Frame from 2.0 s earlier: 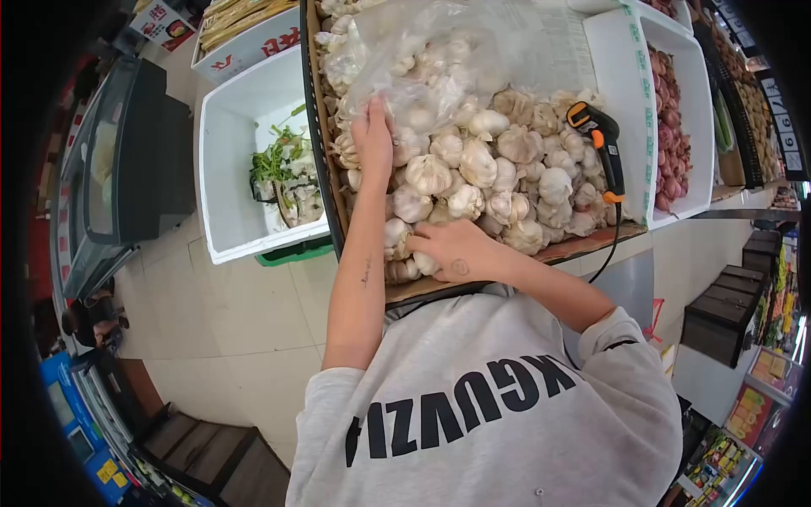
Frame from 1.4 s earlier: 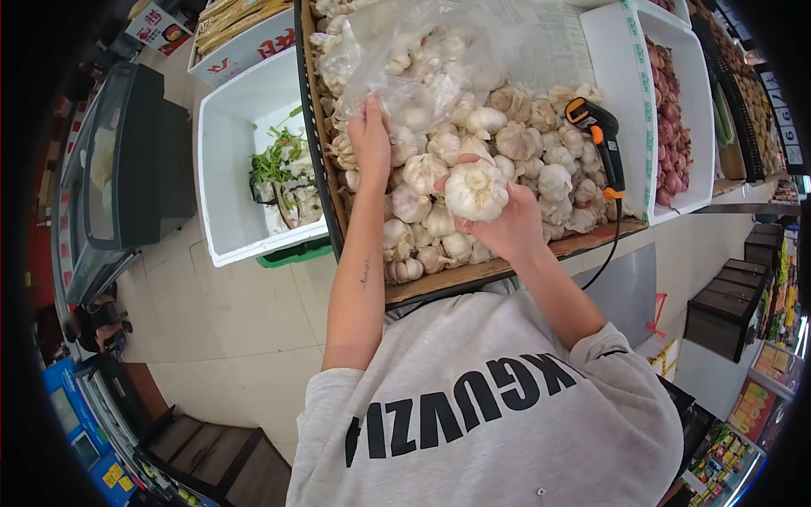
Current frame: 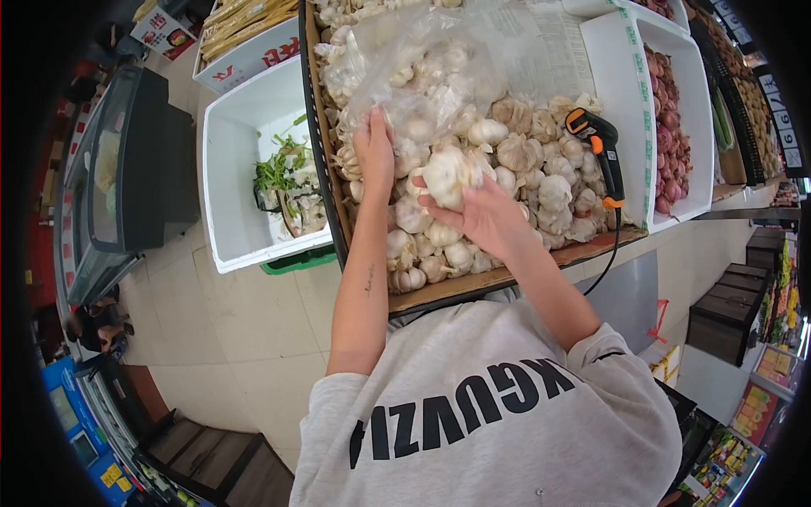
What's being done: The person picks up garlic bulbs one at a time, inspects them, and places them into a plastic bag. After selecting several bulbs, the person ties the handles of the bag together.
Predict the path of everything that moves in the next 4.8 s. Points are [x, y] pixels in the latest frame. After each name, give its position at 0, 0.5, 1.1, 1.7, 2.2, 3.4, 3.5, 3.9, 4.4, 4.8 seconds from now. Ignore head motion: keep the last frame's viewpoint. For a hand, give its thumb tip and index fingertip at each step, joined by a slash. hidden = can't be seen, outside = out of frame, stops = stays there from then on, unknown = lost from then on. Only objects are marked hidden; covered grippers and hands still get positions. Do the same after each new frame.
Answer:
white garlic bulb: [398, 245] [398, 245] [413, 233] [430, 220] [531, 149] hidden hidden hidden hidden hidden
white garlic bulb: [465, 213] [465, 213] [465, 213] [465, 213] [465, 213] [465, 213] [465, 213] [463, 216] [497, 200] [506, 182]
left hand: [375, 111]/[391, 113] [376, 111]/[390, 114] [383, 109]/[396, 109] [388, 110]/[396, 103] [391, 109]/[396, 102] [370, 106]/[394, 108] [371, 105]/[401, 116] [376, 104]/[400, 135] stops
right hand: [464, 193]/[443, 158] [447, 57]/[441, 53] [408, 256]/[392, 240] [439, 237]/[446, 202] [547, 147]/[501, 133] [461, 182]/[450, 181] [463, 195]/[455, 188] [465, 230]/[461, 196] [516, 203]/[478, 167] [542, 168]/[482, 152]

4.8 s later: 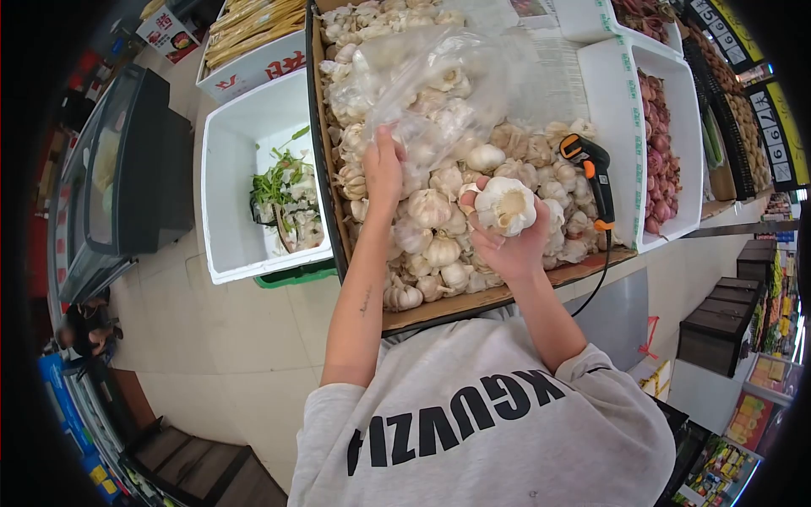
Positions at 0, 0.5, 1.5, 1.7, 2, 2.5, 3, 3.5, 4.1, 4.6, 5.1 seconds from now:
clear plastic bag: [437, 95] [432, 95] [426, 79] [407, 55] outside [445, 72] [451, 110] [442, 103] [440, 106] [443, 104] [423, 103]
white garlic bulb: [504, 207] [482, 188] hidden hidden hidden hidden hidden hidden hidden hidden hidden
cream garlic bulb: [430, 208] [430, 208] [430, 208] [430, 208] [430, 208] [430, 208] [430, 208] [424, 210] [439, 205] [460, 189] hidden
left hand: [379, 126]/[402, 156] [379, 127]/[402, 157] [358, 122]/[370, 112] [319, 19]/[344, 13] outside [356, 68]/[381, 66] [393, 158]/[393, 138] [368, 123]/[387, 126] [380, 143]/[379, 138] [377, 138]/[381, 141] [345, 139]/[360, 127]
right hand: [539, 195]/[484, 179] [517, 178]/[473, 166] [480, 52]/[496, 31] [465, 46]/[458, 24] outside [498, 67]/[519, 38] [494, 209]/[490, 190] [447, 228]/[429, 192] [449, 230]/[452, 185] [493, 179]/[463, 169] [462, 92]/[439, 88]

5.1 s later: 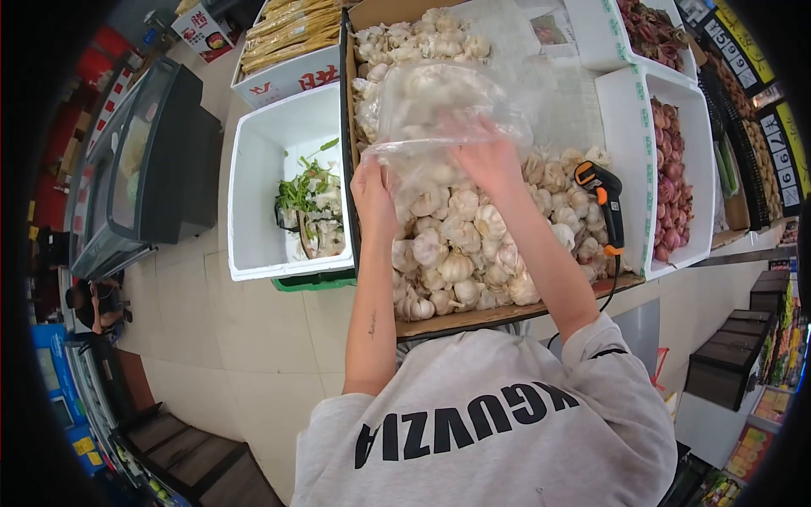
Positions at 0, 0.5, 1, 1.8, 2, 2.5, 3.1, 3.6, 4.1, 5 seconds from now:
cream garlic bulb: [456, 265] [456, 265] [456, 265] [443, 268] [447, 265] [470, 249] [480, 228] [471, 248] [433, 286] [433, 286]
pinkish garlic bulb with stem: [428, 247] [428, 247] [428, 247] [428, 247] [428, 247] [428, 247] [428, 247] [428, 247] [428, 247] [453, 254]
right hand: [482, 118]/[462, 113] [465, 250]/[451, 229] [461, 279]/[458, 252] [448, 283]/[454, 256] [454, 279]/[461, 256] [489, 253]/[468, 239] [501, 228]/[481, 219] [492, 240]/[484, 227] [464, 281]/[466, 267] [470, 276]/[467, 240]

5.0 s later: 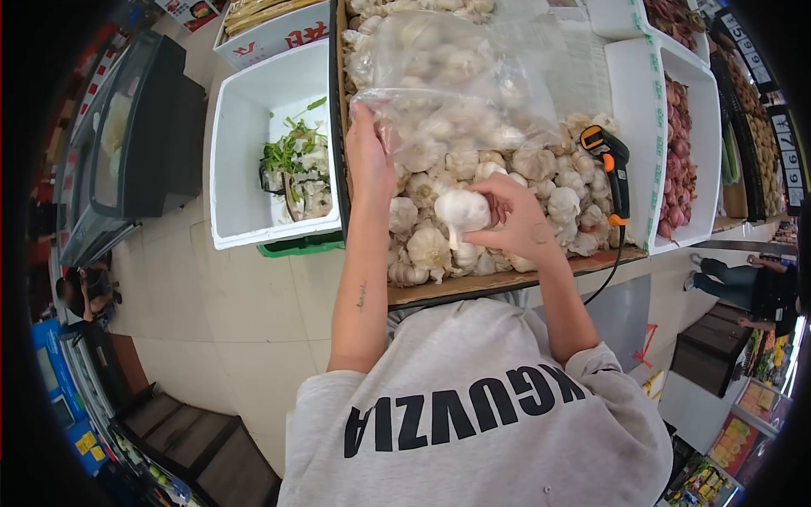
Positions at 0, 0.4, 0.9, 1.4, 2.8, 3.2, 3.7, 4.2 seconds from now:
clear plastic bag: [454, 86] [463, 88] [462, 85] [442, 67] [445, 84] [445, 85] [447, 85] [443, 79]
pinkish garlic bulb with stem: [461, 212] [524, 176] [503, 138] hidden hidden hidden hidden hidden
left hand: [356, 107]/[387, 101] [359, 106]/[387, 99] [364, 105]/[395, 99] [332, 71]/[371, 50] [346, 100]/[387, 91] [345, 100]/[385, 92] [346, 99]/[391, 92] [360, 98]/[380, 83]
right hand: [473, 239]/[469, 198] [549, 184]/[483, 181] [504, 154]/[479, 157] [409, 47]/[403, 54] [500, 178]/[430, 171] [512, 184]/[421, 165] [505, 170]/[428, 145] [441, 64]/[425, 59]

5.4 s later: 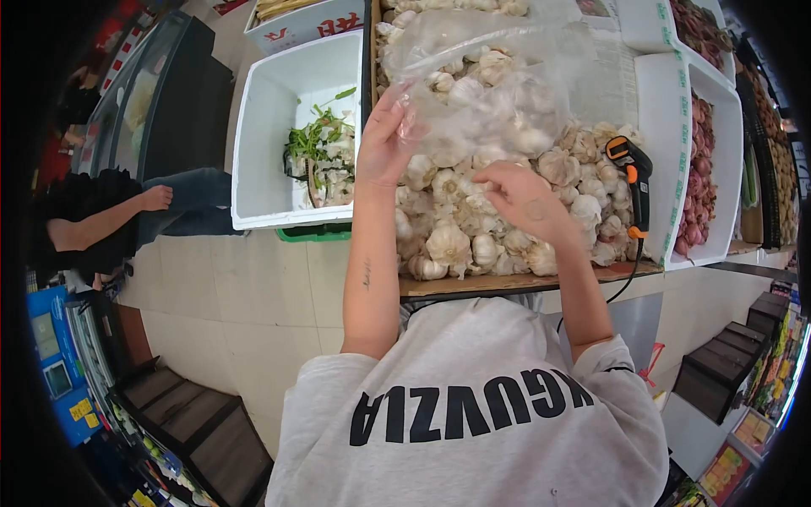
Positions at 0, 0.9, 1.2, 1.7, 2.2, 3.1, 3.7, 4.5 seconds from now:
garlic bulb with exposed cloves: [476, 209] [483, 214] [492, 208] [486, 203] [505, 199] [471, 72] hidden hidden
left hand: [394, 105]/[408, 79] [405, 103]/[419, 85] [406, 103]/[418, 87] [407, 104]/[418, 88] [409, 104]/[419, 88] [386, 105]/[406, 89] [383, 104]/[407, 89] [405, 123]/[411, 105]
right hand: [493, 198]/[483, 179] [483, 243]/[481, 178] [499, 239]/[500, 173] [518, 195]/[476, 177] [523, 231]/[520, 140] [493, 55]/[465, 54] [544, 117]/[523, 114] [520, 197]/[528, 169]

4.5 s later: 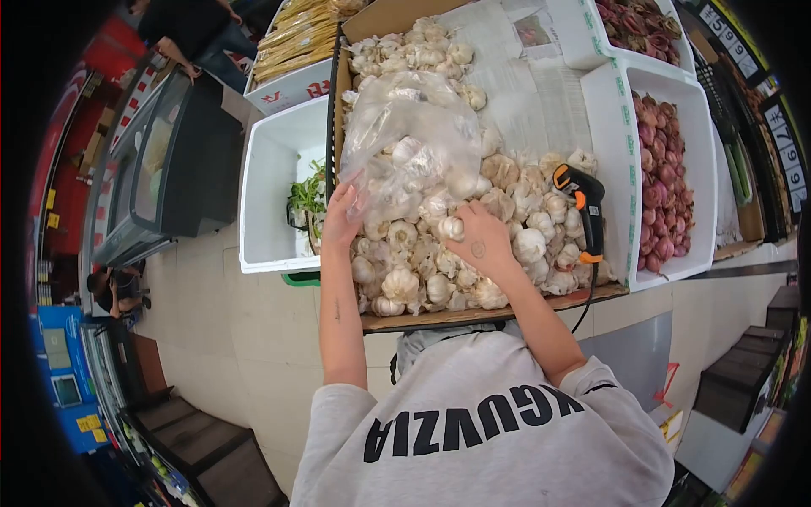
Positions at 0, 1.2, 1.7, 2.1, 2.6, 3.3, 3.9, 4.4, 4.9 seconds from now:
clear plastic bag: [412, 146] [404, 134] [392, 121] [407, 128] [431, 110] [430, 146] [441, 141] stops
small white garlic bulb: [451, 228] [394, 179] [431, 97] hidden hidden hidden hidden hidden hidden
purple-tinged garlic bulb: hidden hidden hidden hidden hidden [479, 217] [468, 204] [483, 205] [485, 186]
left hand: [350, 187]/[359, 170] [348, 177]/[352, 173] [328, 132]/[336, 139] [332, 131]/[343, 139] [338, 127]/[347, 146] [349, 187]/[363, 193] [367, 183]/[381, 188] stops
right hand: [453, 239]/[459, 213] [400, 178]/[395, 176] [442, 90]/[439, 91] [457, 82]/[454, 78] [505, 63]/[506, 46] [490, 236]/[472, 227] [492, 216]/[476, 198] [482, 212]/[496, 207] [504, 185]/[483, 178]

